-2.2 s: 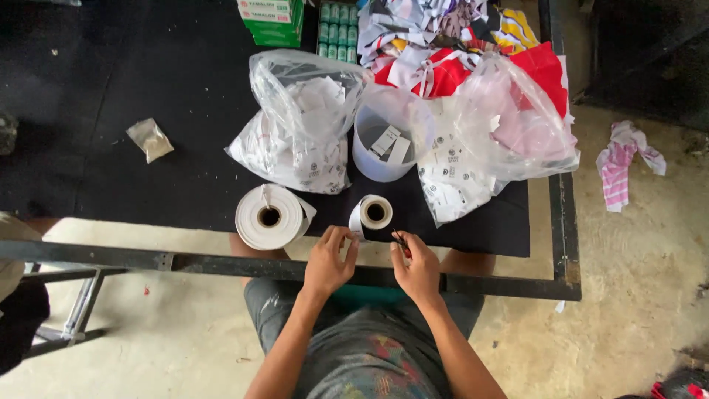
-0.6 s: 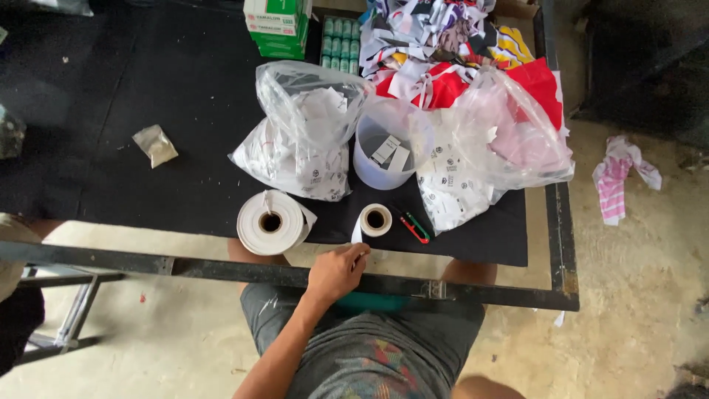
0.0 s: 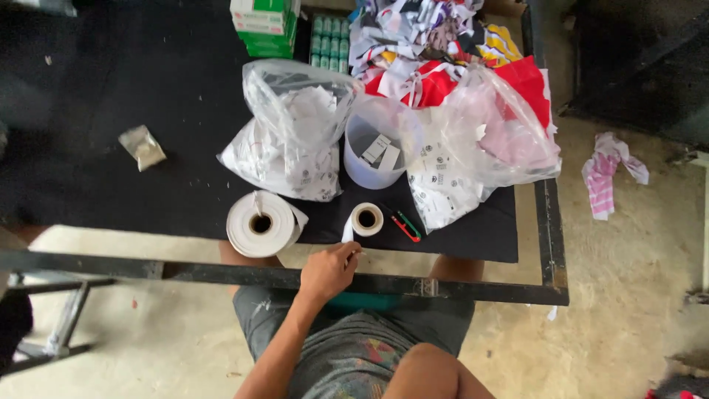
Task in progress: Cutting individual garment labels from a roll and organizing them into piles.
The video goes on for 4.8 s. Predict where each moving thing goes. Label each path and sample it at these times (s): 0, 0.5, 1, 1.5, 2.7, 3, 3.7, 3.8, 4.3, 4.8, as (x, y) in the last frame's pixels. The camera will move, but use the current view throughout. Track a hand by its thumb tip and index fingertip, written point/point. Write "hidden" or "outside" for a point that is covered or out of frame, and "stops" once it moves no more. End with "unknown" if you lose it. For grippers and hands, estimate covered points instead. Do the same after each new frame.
red and green thread snips: (407, 226) (407, 226) (407, 226) (407, 226) (430, 223) (420, 250) (403, 246) (400, 242) (410, 238) (403, 251)
left hand: (355, 256)/(360, 251) (358, 254)/(363, 252) (362, 254)/(370, 251) (364, 251)/(370, 248) (378, 238)/(382, 235) (368, 244)/(367, 240) (373, 260)/(367, 254) (374, 261)/(368, 256) (369, 262)/(382, 242) (369, 251)/(373, 240)

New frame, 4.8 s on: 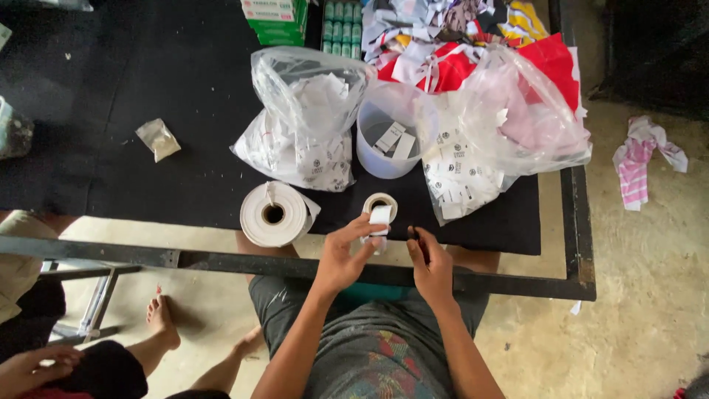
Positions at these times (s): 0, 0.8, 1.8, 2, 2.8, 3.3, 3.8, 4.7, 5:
red and green thread snips: (418, 241) (417, 241) (401, 238) (414, 236) (403, 235) stops
left hand: (383, 240)/(387, 229) (382, 247)/(388, 233) (384, 243)/(390, 227) (381, 240)/(389, 226) (384, 237)/(391, 216) stops
right hand: (411, 239)/(408, 229) (414, 243)/(412, 228) (407, 244)/(400, 233) (416, 242)/(407, 230) (405, 236)/(393, 227) (401, 237)/(390, 229) (405, 235)/(391, 225) (405, 237)/(391, 228) (404, 239)/(390, 231)

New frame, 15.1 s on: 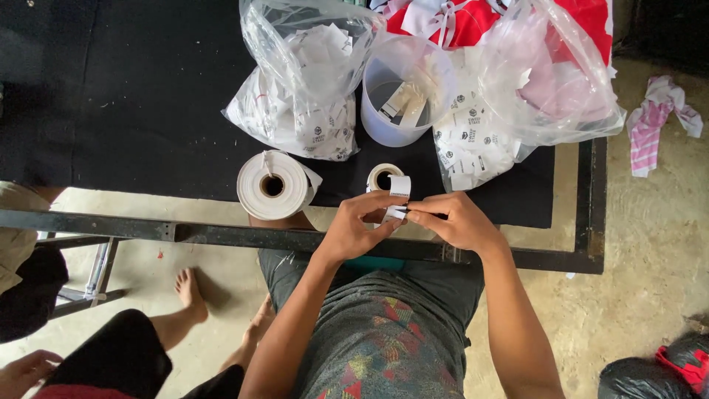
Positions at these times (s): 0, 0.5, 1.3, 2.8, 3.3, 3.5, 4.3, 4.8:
red and green thread snips: (412, 212) (431, 208) (436, 199) (420, 212) (411, 206) (410, 210) stops
left hand: (397, 223)/(409, 201) (383, 212)/(391, 183) (387, 223)/(382, 174) (383, 205)/(390, 194) (392, 214)/(397, 188) (392, 218)/(399, 192) stops
right hand: (412, 213)/(398, 206) (403, 217)/(407, 209) (405, 195)/(406, 194) (405, 209)/(399, 203) (411, 209)/(399, 200) (407, 211)/(395, 204) stops

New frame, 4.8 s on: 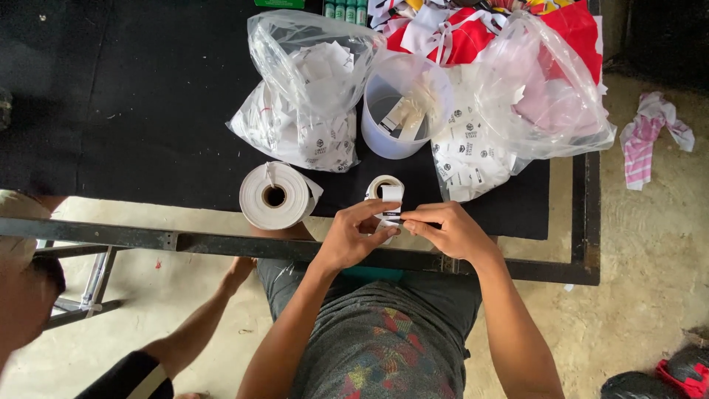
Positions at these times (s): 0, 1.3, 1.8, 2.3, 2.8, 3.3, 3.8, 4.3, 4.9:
red and green thread snips: (405, 219) (406, 217) (434, 213) (427, 197) (443, 195) (427, 225) (431, 228) stops
left hand: (394, 231)/(401, 206) (394, 230)/(402, 200) (392, 226)/(399, 199) (391, 221)/(401, 212) (398, 215)/(397, 199) (399, 194)/(399, 191) (392, 108)/(400, 101) (419, 117)/(408, 107) (427, 112)/(421, 105)
right hand: (407, 220)/(393, 218) (405, 217)/(391, 217) (408, 220)/(407, 210) (401, 203)/(404, 194) (414, 201)/(422, 204) (393, 225)/(405, 207) (415, 221)/(426, 203) (417, 222)/(420, 212) (416, 224)/(416, 214)

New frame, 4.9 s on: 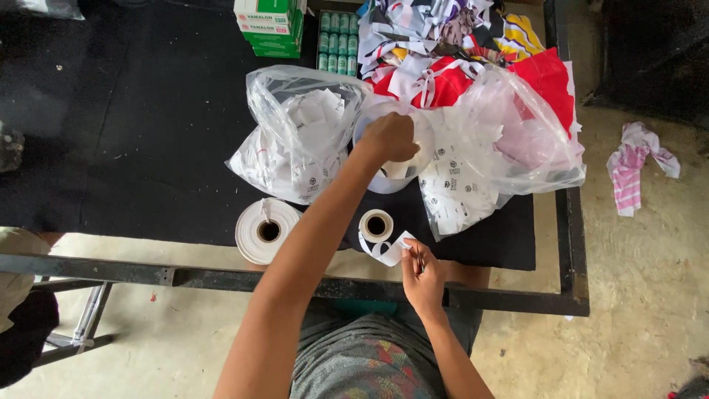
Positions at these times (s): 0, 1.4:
red and green thread snips: (419, 260) (404, 256)
left hand: (413, 146)/(408, 139) (375, 252)/(373, 228)
right hand: (406, 253)/(406, 243) (392, 248)/(391, 230)

